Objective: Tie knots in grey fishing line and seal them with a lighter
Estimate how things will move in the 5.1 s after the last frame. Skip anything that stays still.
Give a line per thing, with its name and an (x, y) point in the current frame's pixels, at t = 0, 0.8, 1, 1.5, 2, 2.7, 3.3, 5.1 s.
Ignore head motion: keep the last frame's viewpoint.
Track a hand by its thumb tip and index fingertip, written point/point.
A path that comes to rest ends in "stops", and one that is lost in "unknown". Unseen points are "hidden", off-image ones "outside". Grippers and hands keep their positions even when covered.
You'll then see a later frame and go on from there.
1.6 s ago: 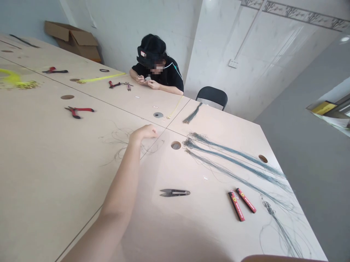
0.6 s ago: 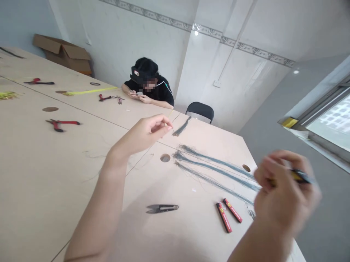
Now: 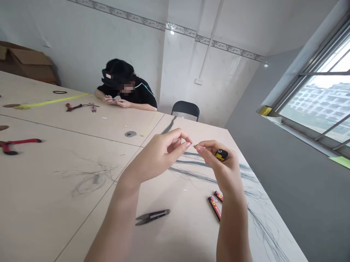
yellow and black lighter: (221, 154) (214, 151) (214, 152) (219, 150) (220, 151) (221, 148) (215, 148) hidden
grey fishing line strand: (193, 145) (193, 148) (193, 148) (195, 147) (196, 151) (196, 146) (193, 144) (183, 136)
left hand: (190, 144)/(190, 149) (192, 148)/(192, 151) (192, 149)/(191, 153) (192, 142)/(190, 148) (195, 146)/(193, 151) (197, 147)/(192, 149) (193, 144)/(190, 149) (183, 138)/(182, 139)

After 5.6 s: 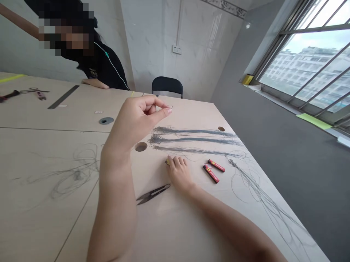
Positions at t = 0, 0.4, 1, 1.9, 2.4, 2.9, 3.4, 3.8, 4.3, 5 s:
yellow and black lighter: (168, 162) (169, 163) (175, 166) stops
black thread snips: (153, 194) (153, 194) (159, 183) (168, 168) (203, 127) (188, 128) (186, 130) (189, 130) (188, 129) (198, 115)
grey fishing line strand: (172, 108) (171, 107) (172, 108) (166, 107) (169, 106) (174, 106) (177, 110) (181, 110) (179, 110) (184, 120)
left hand: (170, 110)/(170, 114) (169, 111)/(167, 113) (170, 112)/(168, 114) (164, 110)/(163, 115) (166, 110)/(164, 115) (171, 109)/(171, 114) (173, 113)/(174, 117) (175, 114)/(176, 119) (174, 113)/(175, 119) (184, 120)/(182, 128)
right hand: (168, 166)/(167, 157) (169, 165)/(167, 158) (140, 202)/(141, 199) (162, 163)/(159, 165) (209, 107)/(195, 110) (185, 109)/(178, 121) (182, 111)/(181, 121) (184, 108)/(186, 126) (179, 103)/(184, 127) (183, 112)/(188, 125)

